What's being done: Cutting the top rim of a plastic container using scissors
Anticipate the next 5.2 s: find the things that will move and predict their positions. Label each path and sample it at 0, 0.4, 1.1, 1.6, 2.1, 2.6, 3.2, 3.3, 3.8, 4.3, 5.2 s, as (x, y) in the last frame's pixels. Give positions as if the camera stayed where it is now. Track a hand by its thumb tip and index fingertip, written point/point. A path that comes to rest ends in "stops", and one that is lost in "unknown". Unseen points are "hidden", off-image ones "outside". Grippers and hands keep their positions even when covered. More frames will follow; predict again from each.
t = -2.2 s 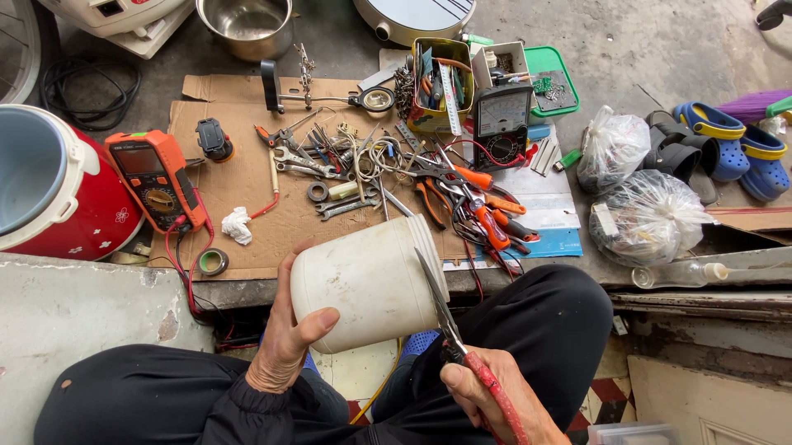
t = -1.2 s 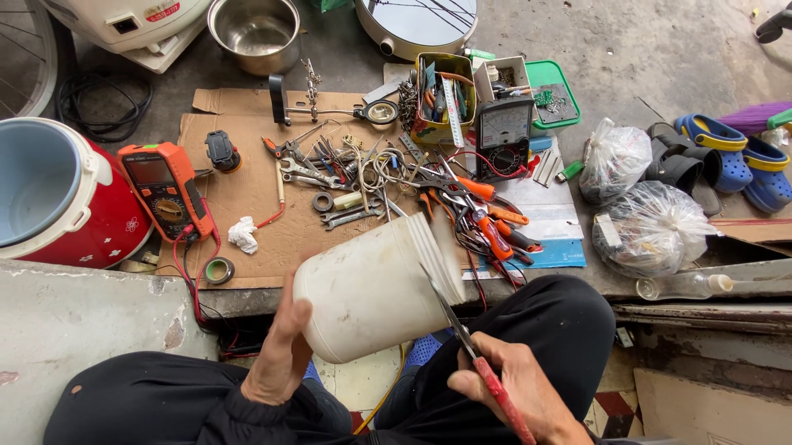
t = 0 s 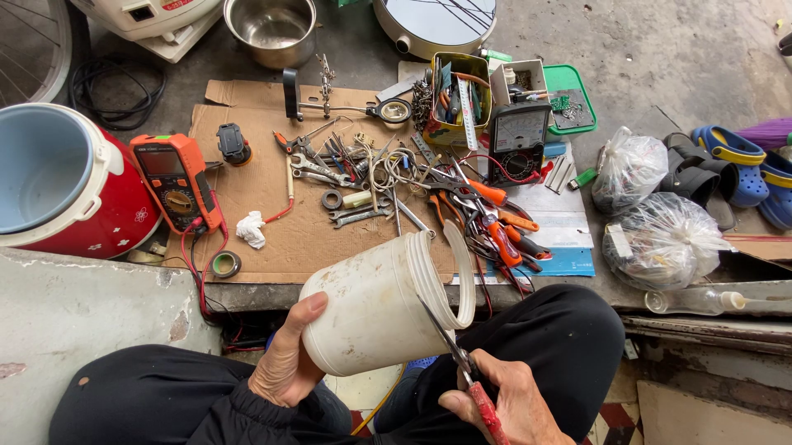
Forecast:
white plastic container: (375, 304) (376, 306) (370, 299) (374, 302) (372, 297) (376, 303) (365, 292) (355, 288) (350, 278) (332, 275) (316, 269)
red-handled scissors: (469, 375) (467, 374) (461, 365) (459, 358) (459, 362) (460, 364) (473, 368) (464, 357) (456, 333) (444, 339) (419, 333)
white plastic rim ring: (457, 274) (458, 280) (449, 274) (441, 277) (445, 273) (446, 277) (459, 265) (451, 257) (430, 242) (408, 245) (391, 232)
left hand: (316, 304)/(343, 284) (324, 312)/(335, 264) (326, 310)/(332, 257) (332, 310)/(329, 256) (330, 314)/(324, 251) (337, 329)/(324, 251) (297, 290)/(332, 266) (293, 290)/(326, 267) (288, 273)/(325, 260) (273, 273)/(301, 249) (262, 277)/(278, 234)
right hand: (446, 402)/(466, 393) (439, 391)/(451, 372) (435, 386)/(449, 385) (432, 365)/(451, 381) (435, 376)/(448, 387) (433, 376)/(443, 392) (442, 381)/(453, 346) (431, 378)/(452, 346) (425, 355)/(438, 332) (418, 358)/(443, 364) (394, 353)/(414, 353)

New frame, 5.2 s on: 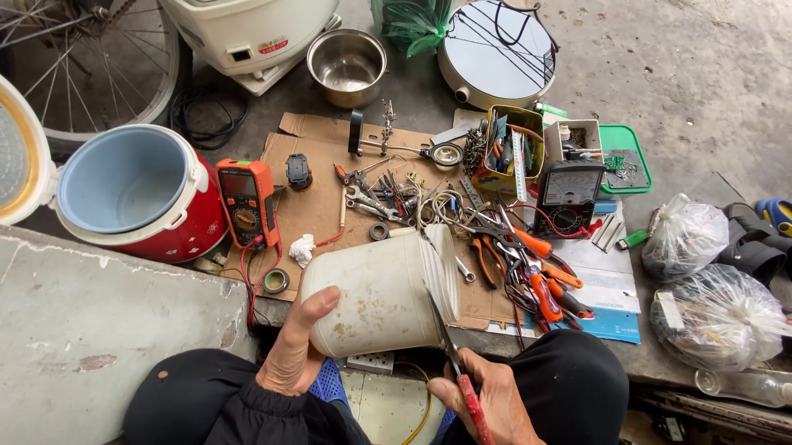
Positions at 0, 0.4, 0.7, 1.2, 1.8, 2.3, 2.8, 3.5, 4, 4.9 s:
red-handled scissors: (459, 370) (460, 363) (457, 370) (479, 381) (472, 362) (470, 367) (462, 358) (463, 363) (464, 353) (472, 368)
white plastic rim ring: (443, 269) (460, 273) (449, 270) (469, 270) (455, 272) (452, 264) (454, 274) (443, 260) (449, 269) (447, 259)
left hand: (328, 299)/(339, 259) (342, 305)/(337, 247) (338, 310)/(334, 244) (322, 287)/(347, 276) (332, 292)/(347, 257) (327, 287)/(334, 250) (341, 298)/(336, 245) (341, 305)/(334, 243) (349, 303)/(342, 246) (355, 328)/(331, 244)
right hand: (433, 386)/(452, 389) (439, 378)/(445, 374) (434, 388)/(447, 388) (455, 400)/(469, 384) (450, 382)/(456, 374) (441, 377)/(472, 392) (442, 376)/(439, 365) (438, 378)/(452, 391) (444, 368)/(459, 376) (444, 380)/(474, 406)

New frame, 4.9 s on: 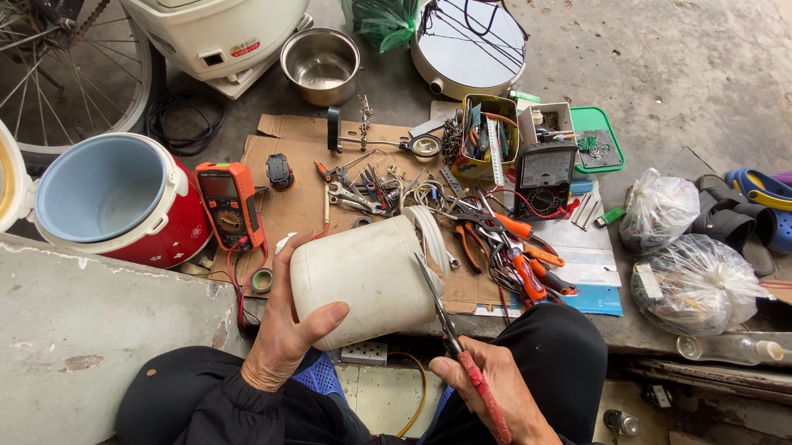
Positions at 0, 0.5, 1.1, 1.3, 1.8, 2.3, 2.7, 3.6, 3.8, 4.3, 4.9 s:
white plastic rim ring: (428, 244) (431, 236) (425, 253) (427, 247) (433, 258) (429, 266) (437, 268) stops
left hand: (337, 312)/(311, 235) (302, 279)/(323, 263) (324, 287)/(328, 254) (323, 288)/(328, 252) (337, 301)/(324, 246) (337, 302)/(322, 241) (341, 310)/(323, 240) (350, 329)/(317, 239) (346, 323)/(320, 239) (343, 318)/(317, 239) (286, 260)/(352, 257)
right hand: (431, 360)/(462, 383) (437, 373)/(464, 367) (432, 351)/(447, 357) (427, 353)/(452, 368) (431, 350)/(440, 370) (429, 350)/(449, 382) (432, 344)/(440, 368) (440, 355)/(457, 374) (438, 358)/(458, 379) (434, 357)/(454, 377) (442, 382)/(476, 347)

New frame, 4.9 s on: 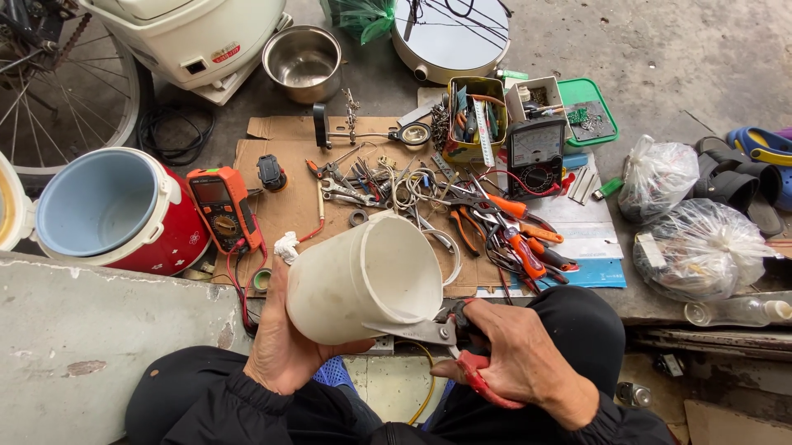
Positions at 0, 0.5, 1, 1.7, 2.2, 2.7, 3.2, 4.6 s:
white plastic container: (364, 281) (366, 282) (336, 276) (308, 269) (308, 274) (332, 282) (326, 277) (298, 244)
red-handled scissors: (449, 339) (453, 339) (442, 326) (448, 307) (430, 325) (430, 316) (433, 318) (418, 297)
left hand: (272, 261)/(341, 254) (289, 270)/(338, 261) (272, 282)/(304, 261) (236, 295)/(275, 258) (235, 321)/(265, 266) (278, 326)/(296, 279) (265, 307)/(286, 268) (284, 311)/(221, 218)
right hand: (437, 371)/(469, 333) (437, 365)/(473, 331) (425, 357)/(448, 301) (429, 310)/(434, 332) (407, 340)/(424, 350) (405, 334)/(428, 351) (412, 338)/(455, 355) (395, 311)/(425, 334)

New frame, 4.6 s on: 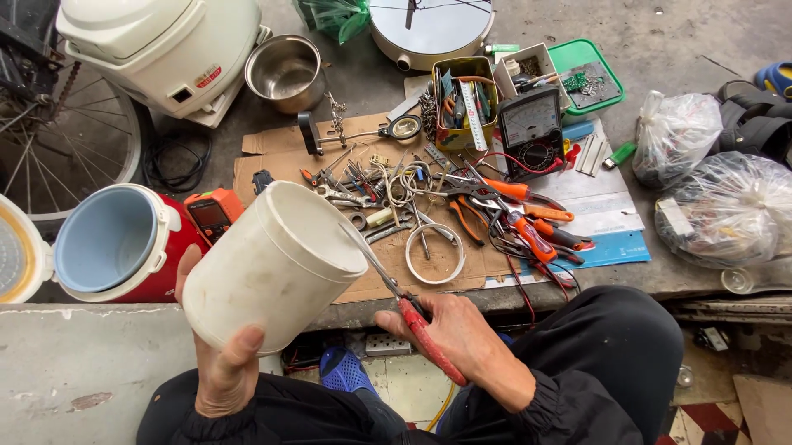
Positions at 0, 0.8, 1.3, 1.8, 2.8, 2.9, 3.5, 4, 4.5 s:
white plastic container: (272, 266) (298, 237) (303, 232) (287, 254) (302, 280) (308, 286) (314, 291) (327, 288) (331, 286)
red-handled scissors: (406, 303) (407, 271) (414, 285) (402, 302) (407, 313) (410, 315) (418, 319) (419, 314) (429, 320)
left hand: (259, 336)/(196, 250) (271, 292)/(226, 232) (264, 268)/(242, 222) (291, 322)/(199, 240) (257, 320)/(249, 266) (267, 320)/(257, 270) (271, 325)/(267, 276) (286, 310)/(288, 280) (283, 295)/(297, 274)
right hand: (381, 320)/(419, 340) (385, 286)/(422, 299) (392, 297)/(421, 311) (378, 319)/(414, 342) (382, 326)/(432, 340) (387, 331)/(435, 344) (397, 333)/(437, 333) (398, 323)/(443, 340) (417, 326)/(457, 339)

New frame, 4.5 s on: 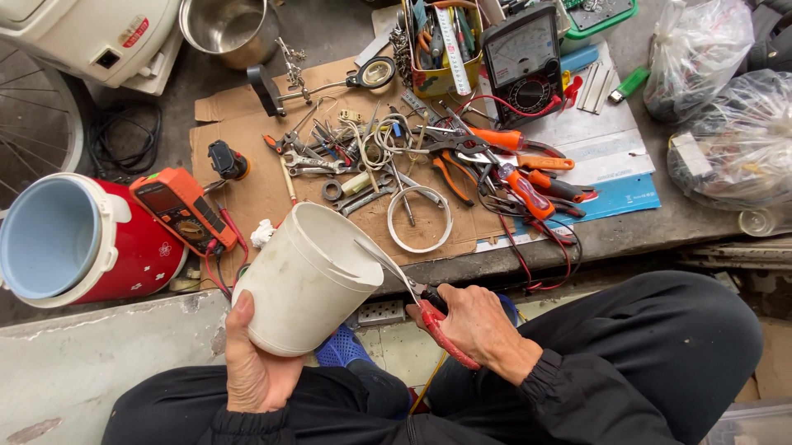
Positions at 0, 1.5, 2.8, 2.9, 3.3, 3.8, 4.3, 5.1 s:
white plastic container: (306, 279) (280, 274) (285, 276) (286, 276) (294, 272) (291, 269) (296, 269) (303, 272)
red-handled scissors: (423, 303) (406, 295) (393, 287) (395, 288) (399, 291) (402, 291) (401, 288) (408, 297)
left hand: (245, 300)/(269, 267) (263, 336)/(206, 269) (260, 343)/(217, 273) (261, 340)/(220, 272) (263, 321)/(237, 266) (253, 315)/(253, 271) (259, 318)/(252, 268) (260, 309)/(273, 273)
right hand: (409, 311)/(455, 321) (389, 305)/(434, 316) (373, 297)/(415, 302) (375, 298)/(421, 303) (383, 296)/(431, 306) (385, 299)/(430, 305) (379, 291)/(422, 301) (387, 299)/(426, 315)

